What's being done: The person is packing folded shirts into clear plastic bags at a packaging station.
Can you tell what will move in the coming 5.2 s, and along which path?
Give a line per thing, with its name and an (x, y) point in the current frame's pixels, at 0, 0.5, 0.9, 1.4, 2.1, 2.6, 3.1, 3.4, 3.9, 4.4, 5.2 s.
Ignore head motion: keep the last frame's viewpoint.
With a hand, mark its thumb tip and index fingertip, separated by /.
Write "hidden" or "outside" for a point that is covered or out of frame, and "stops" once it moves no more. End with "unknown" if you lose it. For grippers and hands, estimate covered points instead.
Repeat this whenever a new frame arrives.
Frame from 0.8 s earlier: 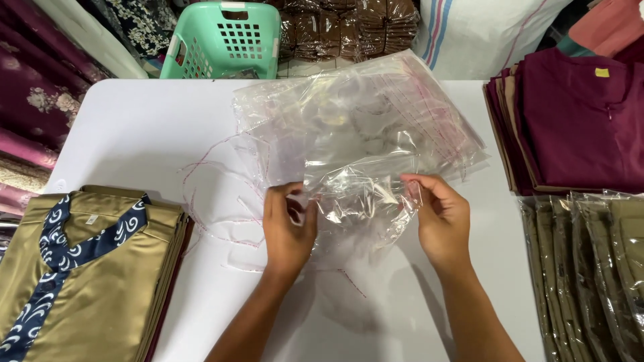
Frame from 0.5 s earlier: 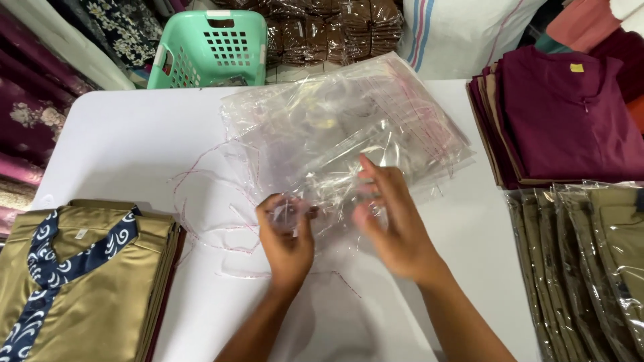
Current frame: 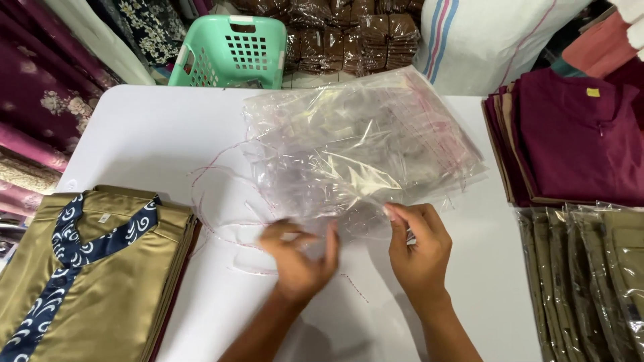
clear plastic bag: (337, 176) (337, 174) (331, 173) (323, 178) (323, 169) (322, 174) (319, 168) (304, 168) (295, 166) (304, 169) (309, 169)
left hand: (338, 225)/(311, 241) (353, 193)/(344, 158) (334, 147)/(315, 127) (330, 132)/(323, 113) (269, 118)/(308, 82) (289, 99)/(330, 89) (321, 87)/(336, 80) (291, 85)/(338, 60) (303, 78)/(337, 66) (291, 92)/(273, 75) (322, 73)/(295, 47)
right hand: (396, 214)/(388, 207) (382, 223)/(381, 203) (379, 232)/(371, 225) (370, 242)/(365, 235) (375, 244)/(367, 234) (373, 245)/(364, 240) (365, 252)/(354, 248) (360, 255)/(348, 250) (363, 251)/(354, 247) (376, 249)/(366, 242) (369, 249)/(360, 242)

